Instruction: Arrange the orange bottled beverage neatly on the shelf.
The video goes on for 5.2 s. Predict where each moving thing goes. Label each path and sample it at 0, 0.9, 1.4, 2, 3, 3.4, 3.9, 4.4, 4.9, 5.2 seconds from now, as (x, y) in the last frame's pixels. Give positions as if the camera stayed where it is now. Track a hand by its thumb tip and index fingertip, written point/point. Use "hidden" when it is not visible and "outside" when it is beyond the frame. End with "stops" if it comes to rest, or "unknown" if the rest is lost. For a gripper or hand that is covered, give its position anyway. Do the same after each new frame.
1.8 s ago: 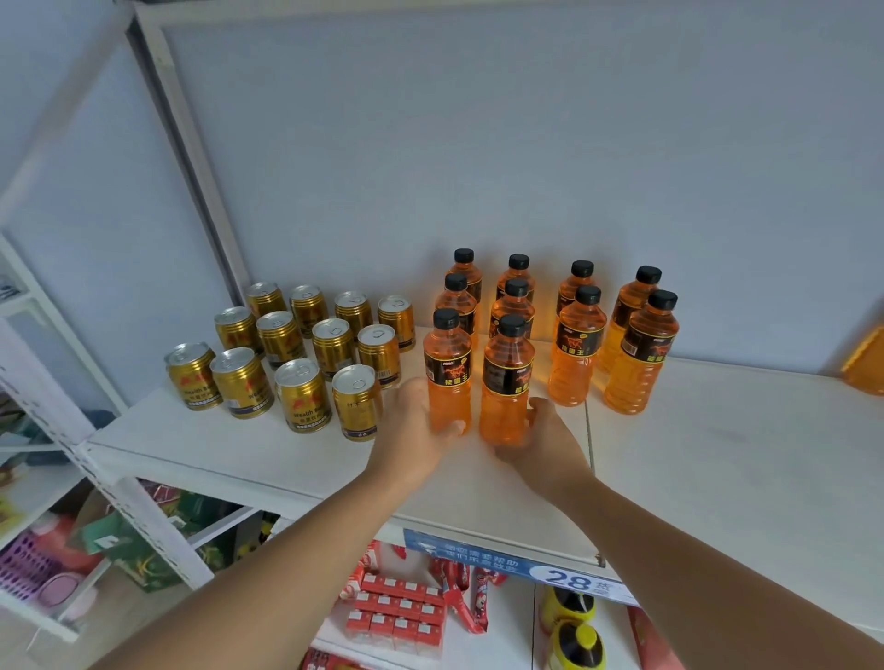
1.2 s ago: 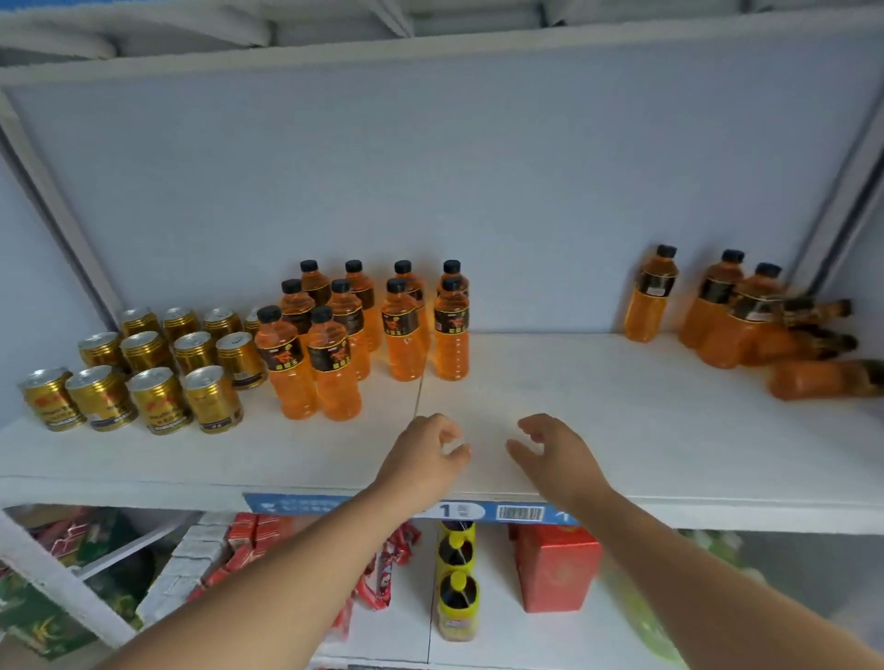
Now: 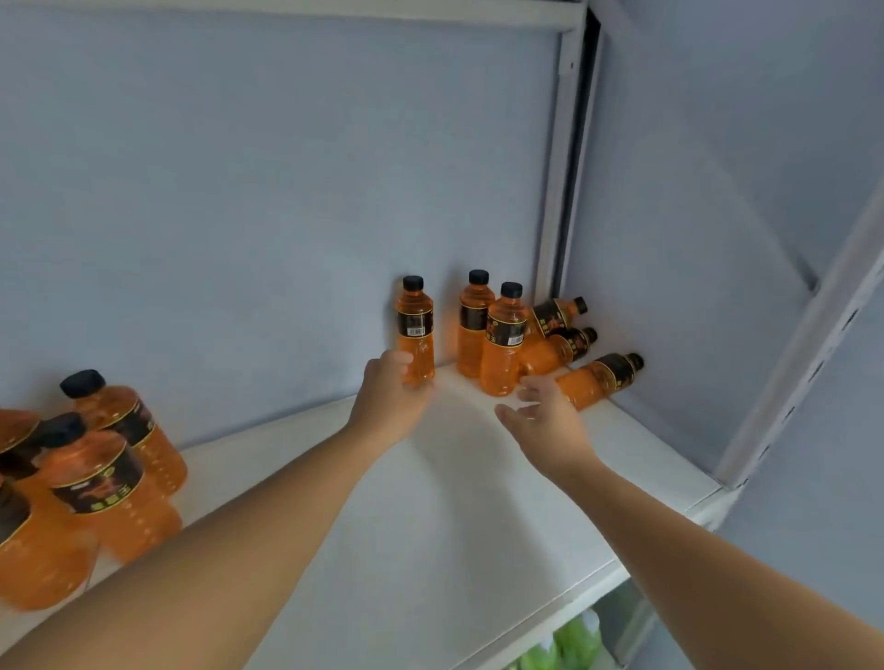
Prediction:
orange drink bottle with black cap: (416, 330) (425, 336) (409, 349) (392, 389) (78, 599) outside outside outside outside outside
orange drink bottle with black cap: (504, 340) (503, 339) (490, 344) (464, 392) (215, 547) (77, 602) (74, 590) (78, 584) (74, 594) (74, 594)
left hand: (435, 376)/(417, 360) (440, 324)/(424, 301) (427, 336)/(406, 316) (413, 371)/(383, 347) (97, 566)/(55, 529) outside outside outside outside outside
right hand: (496, 402)/(522, 377) (492, 370)/(516, 344) (475, 368)/(497, 351) (440, 421)/(463, 383) (185, 596)/(230, 514) (57, 646)/(122, 557) (64, 636)/(125, 544) (83, 643)/(141, 569) (125, 667)/(185, 589) outside/(270, 598)

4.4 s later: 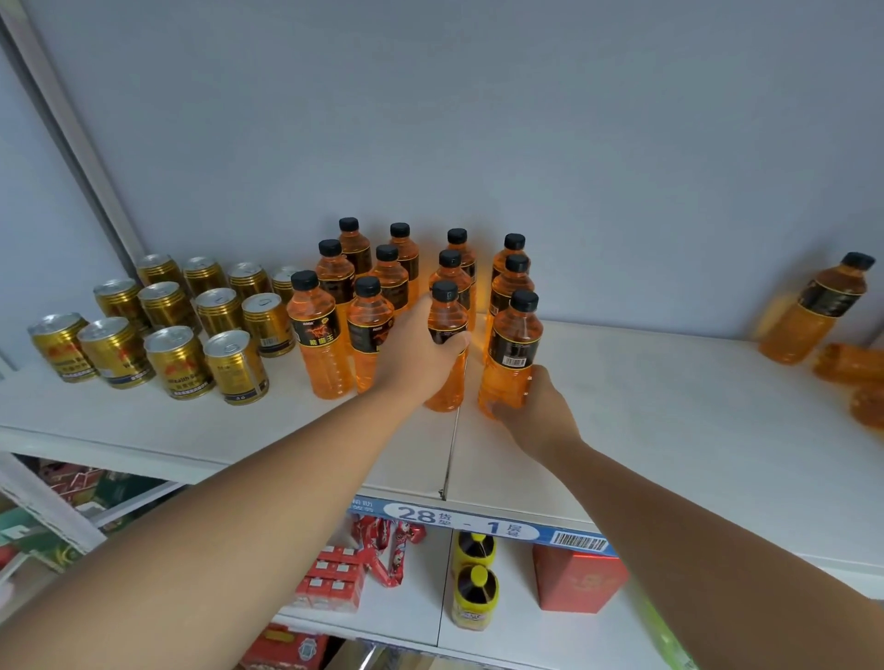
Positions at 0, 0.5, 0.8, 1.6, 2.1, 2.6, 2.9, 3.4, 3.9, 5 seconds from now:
orange drink bottle with black cap: outside outside outside outside outside outside outside (867, 427) (877, 397) (616, 407)
orange drink bottle with black cap: outside outside outside outside outside outside outside outside outside (719, 441)
left hand: (468, 328)/(443, 294) (456, 370)/(443, 362) (493, 428)/(470, 427) (830, 512)/(810, 504) (877, 421)/(846, 388) outside outside (883, 439)/(882, 411) outside/(868, 401) (670, 519)/(636, 441)
right hand: (486, 391)/(512, 370) (511, 414)/(537, 394) (581, 445)/(601, 426) outside outside outside outside outside outside (702, 435)/(754, 401)

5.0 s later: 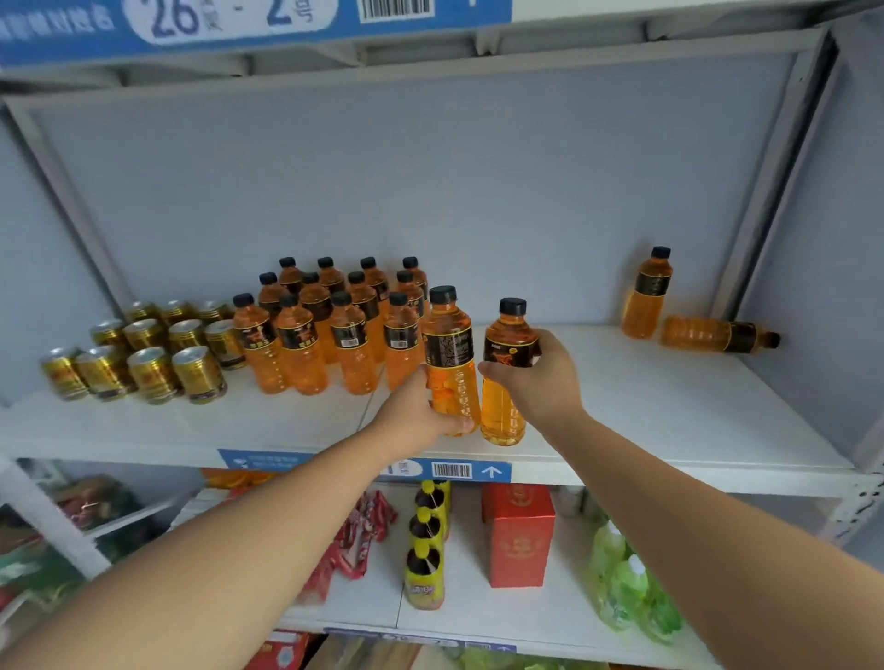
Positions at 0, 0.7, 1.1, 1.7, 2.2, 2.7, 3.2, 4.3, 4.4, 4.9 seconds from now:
orange drink bottle with black cap: (450, 361) (227, 371) (220, 381) stops
orange drink bottle with black cap: (507, 370) (284, 375) (263, 379) (274, 380) stops
left hand: (476, 425)/(454, 378) (252, 423)/(238, 382) (241, 427)/(230, 393) (252, 420)/(238, 395) (254, 419)/(241, 395) (230, 452)/(221, 442) (397, 477)/(395, 457) (612, 360)/(596, 347) (621, 352)/(602, 339) (650, 329)/(628, 307)
right hand: (478, 361)/(510, 336) (257, 370)/(284, 342) (237, 374)/(270, 347) (245, 384)/(286, 357) (249, 389)/(287, 364) (305, 421)/(354, 399) (485, 465)/(520, 442) (719, 363)/(733, 379) (733, 349)/(740, 371) (734, 318)/(750, 352)

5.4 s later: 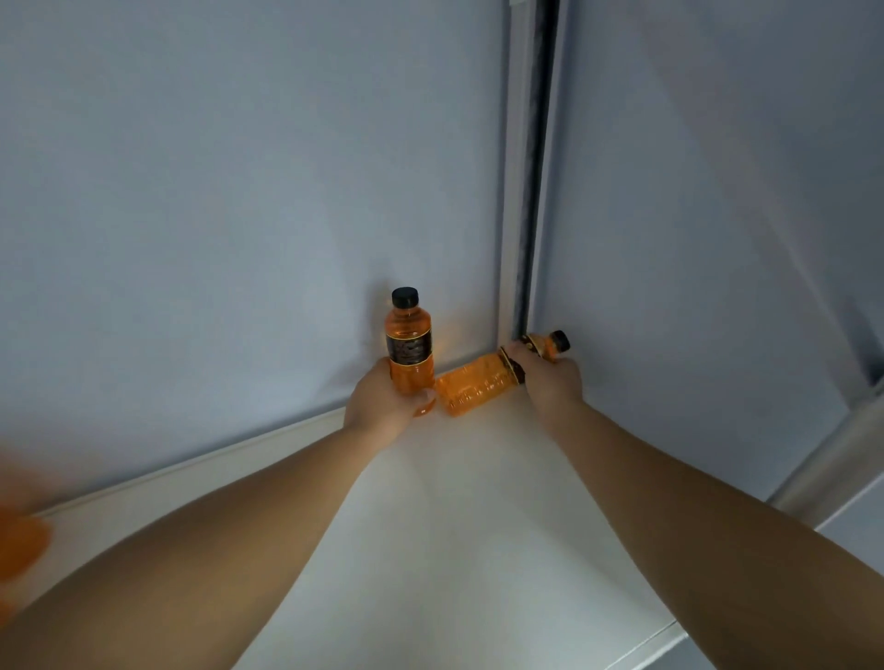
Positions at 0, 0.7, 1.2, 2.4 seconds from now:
orange drink bottle with black cap: (410, 351) (341, 434) (134, 651) outside
orange drink bottle with black cap: (497, 374) (454, 423) (330, 570) outside
left hand: (434, 393)/(411, 371) (365, 488)/(342, 451) outside/(161, 657) outside
right hand: (510, 343)/(528, 361) (410, 419)/(444, 387) (240, 632)/(291, 565) outside

